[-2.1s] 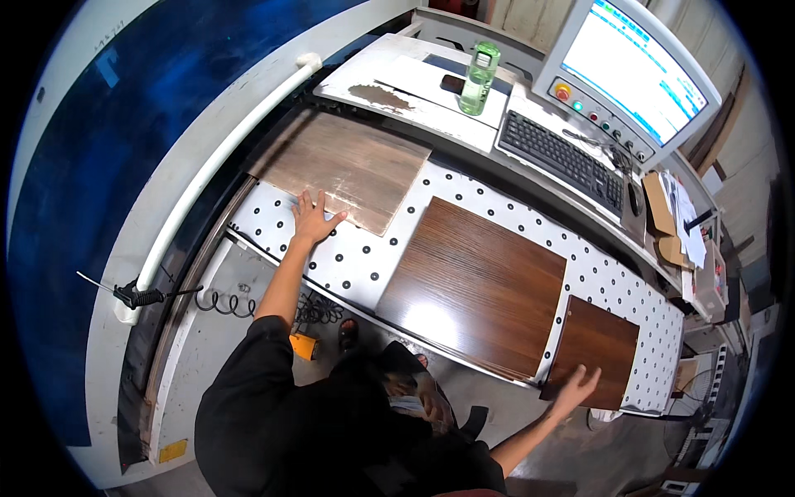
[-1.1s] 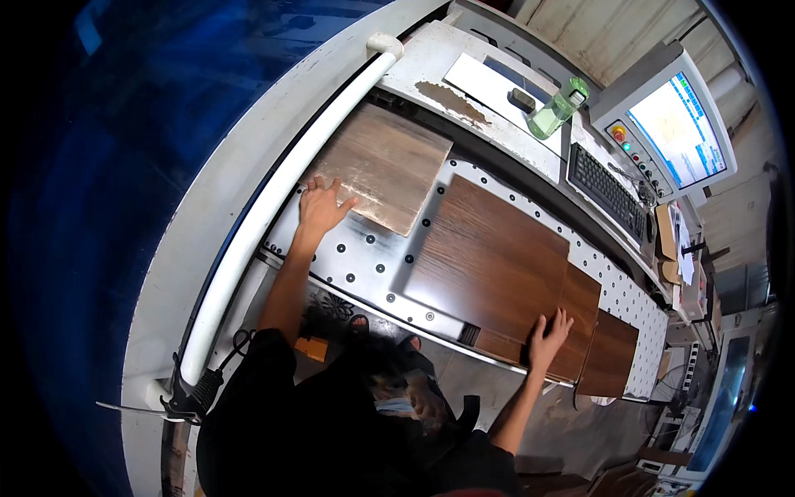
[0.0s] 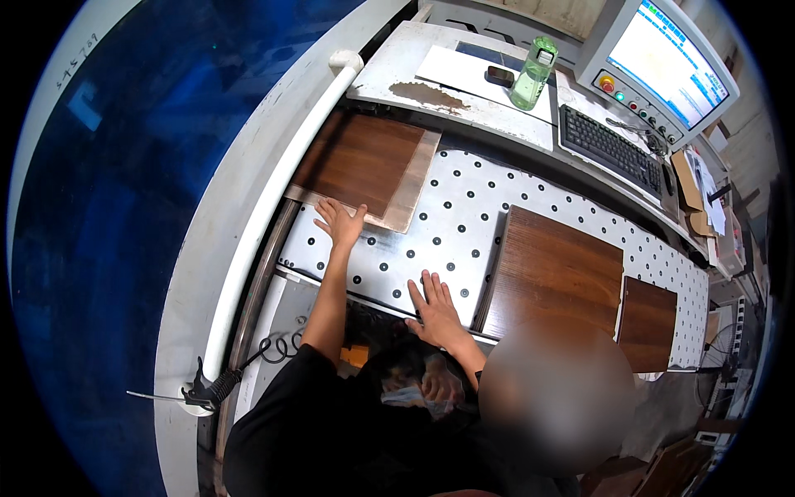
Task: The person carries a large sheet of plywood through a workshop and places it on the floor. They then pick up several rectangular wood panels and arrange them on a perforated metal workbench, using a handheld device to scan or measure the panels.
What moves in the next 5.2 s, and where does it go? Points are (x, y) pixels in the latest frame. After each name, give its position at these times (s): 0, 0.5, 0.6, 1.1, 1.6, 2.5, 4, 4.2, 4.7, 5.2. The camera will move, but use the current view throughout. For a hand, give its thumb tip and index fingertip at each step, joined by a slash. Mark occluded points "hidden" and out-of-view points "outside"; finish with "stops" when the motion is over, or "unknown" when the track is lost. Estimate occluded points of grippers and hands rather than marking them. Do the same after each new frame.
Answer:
light worn wooden backing board: (410, 180) (393, 178) (385, 177) (388, 175) (388, 172) (408, 157) (391, 175) (393, 182) stops
dark brown wood panel: (358, 165) (345, 155) (338, 155) (344, 153) (336, 151) (340, 145) (341, 151) (341, 158) stops
black air blow gun with coiled hose: (205, 393) (205, 393) (205, 393) (205, 393) (205, 393) (205, 393) (205, 393) (205, 393) (205, 393) (182, 355)
left hand: (367, 207)/(327, 201) (338, 192)/(304, 187) (331, 191)/(297, 186) (332, 188)/(296, 184) (329, 191)/(296, 186) (323, 195)/(290, 189) (332, 186)/(300, 181) (336, 209)/(309, 195) (281, 371)/(255, 357) (201, 338)/(161, 347)
right hand: (410, 321)/(412, 281) (411, 322)/(413, 283) (410, 322)/(412, 283) (408, 247)/(422, 211) (406, 238)/(412, 208) (339, 213)/(355, 182) (364, 281)/(368, 256) (366, 283)/(370, 258) (374, 312)/(368, 290) (493, 303)/(489, 289)

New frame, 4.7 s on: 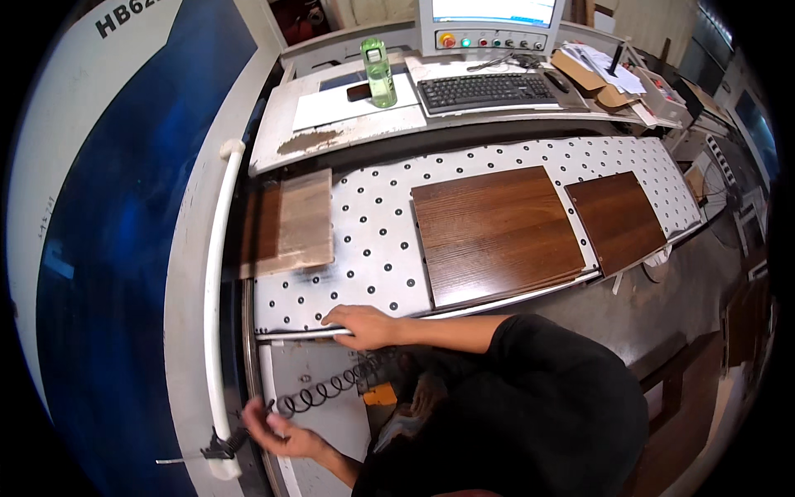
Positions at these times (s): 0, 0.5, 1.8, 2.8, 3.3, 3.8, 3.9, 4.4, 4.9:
black air blow gun with coiled hose: (221, 447) (200, 433) (428, 327) (480, 330) (480, 333) (492, 338) (500, 331) (520, 328) (516, 339)
left hand: (273, 411)/(249, 407) (208, 412)/(180, 431) (456, 337)/(433, 300) (394, 316)/(387, 338) (393, 311)/(386, 333) (443, 322)/(437, 327) (468, 337)/(461, 334) (476, 358)/(480, 357) (457, 355)/(460, 353)
right hand: (340, 337)/(327, 321) (429, 277)/(420, 268) (446, 346)/(429, 291) (470, 344)/(478, 339) (463, 343)/(464, 335) (492, 351)/(494, 346) (504, 344)/(512, 339) (528, 332)/(532, 331) (529, 349)/(527, 336)

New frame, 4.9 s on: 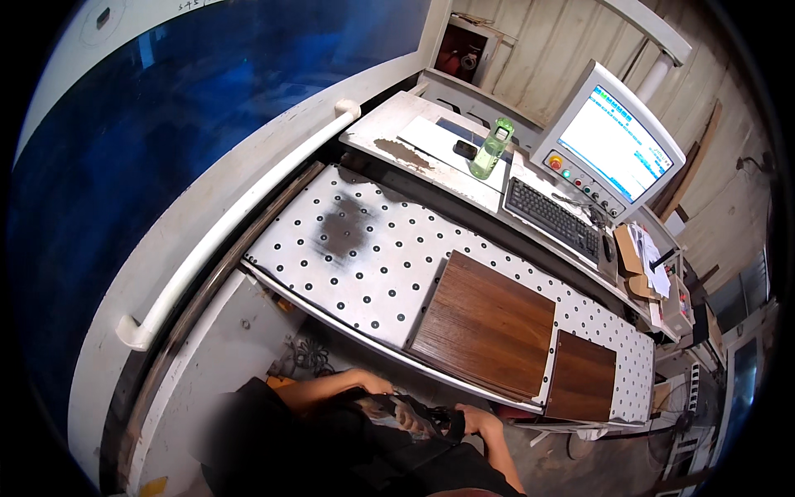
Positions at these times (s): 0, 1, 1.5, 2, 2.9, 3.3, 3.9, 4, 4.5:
dark brown wood panel: (342, 185) (342, 185) (340, 191) (336, 204) (331, 252) (333, 252) (339, 248) stops
black air blow gun with coiled hose: (445, 419) (478, 403) (500, 390) (429, 353) (312, 316) (311, 352) (260, 250) (274, 225) (320, 265)
left hand: (385, 401)/(387, 401) (379, 331)/(381, 327) (354, 228)/(336, 200) (361, 262)/(348, 233) (323, 315)/(334, 315) (320, 355)/(316, 367) (273, 244)/(269, 261) (286, 222)/(283, 238) (338, 277)/(320, 288)
right hand: (448, 434)/(453, 423) (426, 441)/(429, 433) (483, 384)/(483, 388) (420, 352)/(428, 369) (344, 356)/(349, 319) (375, 305)/(383, 290) (367, 309)/(376, 292) stops

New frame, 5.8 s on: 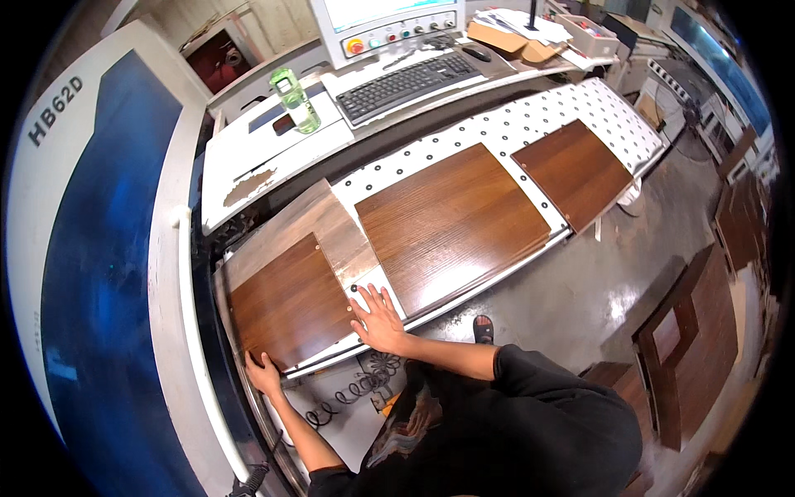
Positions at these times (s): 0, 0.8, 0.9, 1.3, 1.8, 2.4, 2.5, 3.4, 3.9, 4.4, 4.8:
light worn wooden backing board: (317, 224) (317, 224) (317, 224) (317, 224) (317, 224) (293, 265) (292, 266) (277, 262) (270, 271) (290, 308) (294, 277)
dark brown wood panel: (291, 304) (454, 242) (481, 227) (563, 203) (567, 183) (573, 175) stops
dark brown wood panel: (452, 226) (452, 226) (452, 226) (452, 226) (452, 226) (452, 226) (452, 226) (454, 219) (382, 246) (270, 272) (242, 286)
left hand: (263, 352)/(243, 353) (390, 294)/(358, 285) (433, 281)/(397, 265) (543, 251)/(527, 229) (396, 298)/(391, 296) (306, 333)/(295, 330) (305, 325)/(291, 321) (266, 312)/(240, 303) (255, 313)/(231, 306) (232, 312)/(210, 318) (264, 302)/(241, 321)
right hand: (353, 323)/(354, 298) (539, 278)/(542, 267) (567, 256)/(570, 254) (600, 224)/(615, 218) (607, 200)/(619, 197) (611, 188)/(610, 194) (610, 189)/(608, 197) (528, 212)/(535, 193) (448, 226)/(453, 210) (328, 305)/(325, 283) (337, 310)/(330, 292)

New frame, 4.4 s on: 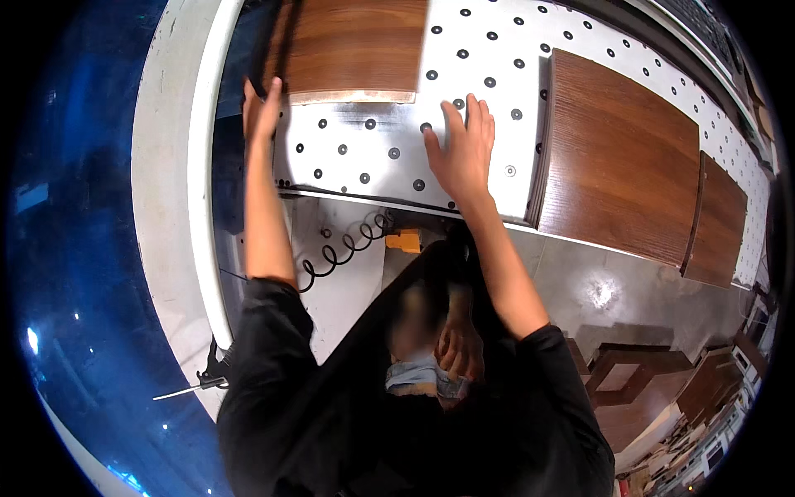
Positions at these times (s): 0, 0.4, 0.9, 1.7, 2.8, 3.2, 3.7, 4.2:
light worn wooden backing board: (360, 97) (388, 63) (367, 61) (378, 47) (383, 46) (381, 34) (378, 42) (376, 38)
dark brown wood panel: (352, 43) (307, 48) (277, 48) (298, 44) (289, 49) (300, 37) (307, 39) (300, 36)
left hand: (281, 82)/(246, 82) (334, 80)/(287, 94) (296, 84)/(257, 95) (302, 86)/(266, 99) (297, 93)/(263, 103) (298, 88)/(265, 99) (301, 83)/(270, 92) (296, 81)/(265, 93)
right hand: (433, 131)/(445, 102) (439, 143)/(444, 115) (402, 128)/(427, 90) (409, 109)/(428, 71) unknown

